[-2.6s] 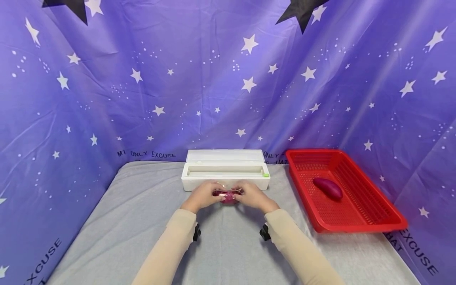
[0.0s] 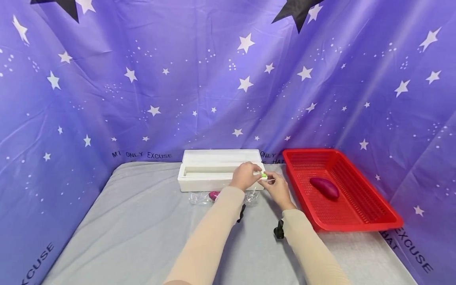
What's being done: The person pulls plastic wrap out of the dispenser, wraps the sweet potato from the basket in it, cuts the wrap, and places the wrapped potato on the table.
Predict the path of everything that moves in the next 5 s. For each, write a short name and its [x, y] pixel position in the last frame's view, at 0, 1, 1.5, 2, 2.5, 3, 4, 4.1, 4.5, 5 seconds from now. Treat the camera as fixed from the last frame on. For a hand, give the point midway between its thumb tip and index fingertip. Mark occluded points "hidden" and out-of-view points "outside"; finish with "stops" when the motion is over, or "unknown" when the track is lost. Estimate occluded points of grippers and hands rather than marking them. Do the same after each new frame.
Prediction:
green slide cutter: [264, 176] [260, 176] [257, 176] [256, 176] [256, 176] [255, 176] [252, 176] [252, 176] [249, 176] [247, 176]
left hand: [265, 174] [264, 175] [260, 176] [259, 176] [259, 176] [259, 176] [255, 176] [255, 176] [253, 177] [251, 176]

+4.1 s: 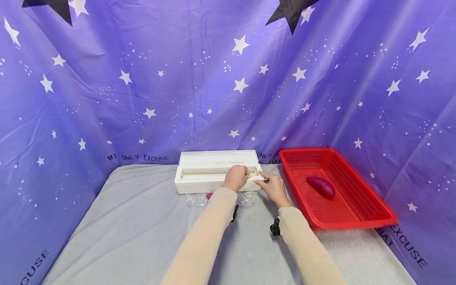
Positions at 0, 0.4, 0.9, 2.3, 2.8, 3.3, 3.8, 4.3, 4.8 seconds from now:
green slide cutter: [249, 177] [246, 176] [244, 176] [228, 176] [222, 176] [210, 177] [204, 177] [200, 178] [192, 178]
left hand: [251, 177] [250, 177] [247, 177] [232, 177] [225, 177] [215, 177] [208, 178] [203, 178] [195, 179]

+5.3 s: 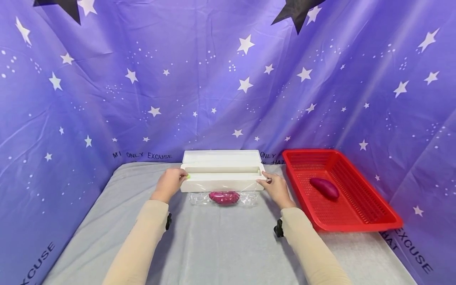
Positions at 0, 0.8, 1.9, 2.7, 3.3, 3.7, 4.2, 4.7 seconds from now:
purple sweet potato with clear plastic wrap: [224, 198] [224, 198] [224, 198] [225, 200] [225, 203] [226, 212] [227, 220] [228, 220]
left hand: [188, 178] [183, 176] [221, 198] [221, 201] [222, 204] [222, 215] [223, 221] [222, 224]
right hand: [263, 176] [264, 175] [237, 197] [236, 200] [237, 204] [240, 212] [239, 220] [239, 221]

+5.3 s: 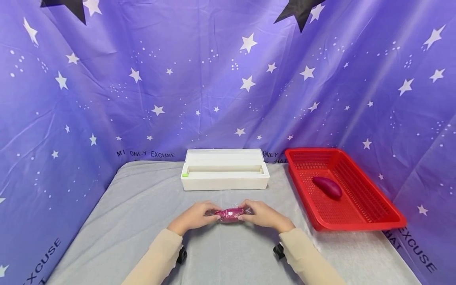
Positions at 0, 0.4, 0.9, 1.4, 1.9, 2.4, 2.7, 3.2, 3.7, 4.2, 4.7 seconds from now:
purple sweet potato with clear plastic wrap: [230, 214] [230, 209] [230, 205] [231, 203] [232, 205] [232, 212] stops
left hand: [223, 215] [221, 209] [220, 203] [226, 199] [228, 205] [231, 208] [230, 210] [231, 224] [238, 233] [238, 224] [233, 217]
right hand: [242, 215] [241, 206] [239, 198] [239, 196] [236, 200] [235, 209] [237, 212] [239, 213] [239, 213] [239, 213] [241, 219]

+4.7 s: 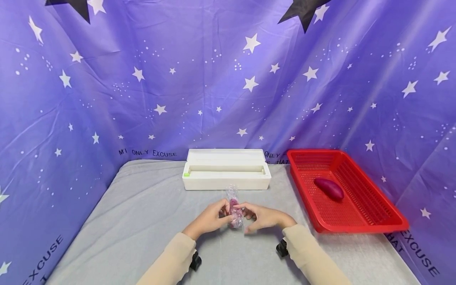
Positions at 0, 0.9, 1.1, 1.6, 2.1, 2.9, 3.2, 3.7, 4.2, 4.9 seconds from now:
left hand: [234, 217] [233, 215] [234, 215] [234, 210] [233, 209] [232, 204] [233, 203] [233, 197] [233, 199] [237, 207]
right hand: [242, 220] [240, 214] [240, 212] [240, 210] [239, 211] [240, 207] [241, 207] [240, 205] [240, 203] [237, 203]

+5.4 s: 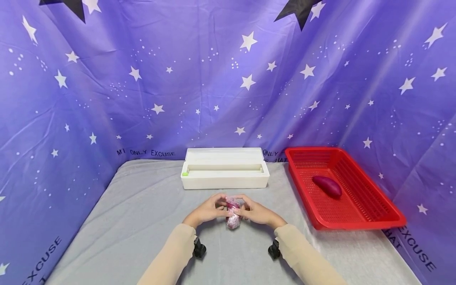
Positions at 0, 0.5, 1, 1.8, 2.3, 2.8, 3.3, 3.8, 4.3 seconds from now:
right hand: [236, 206] [238, 209] [238, 212] [240, 209] [241, 209] [244, 200] [248, 210] [248, 216] [246, 217]

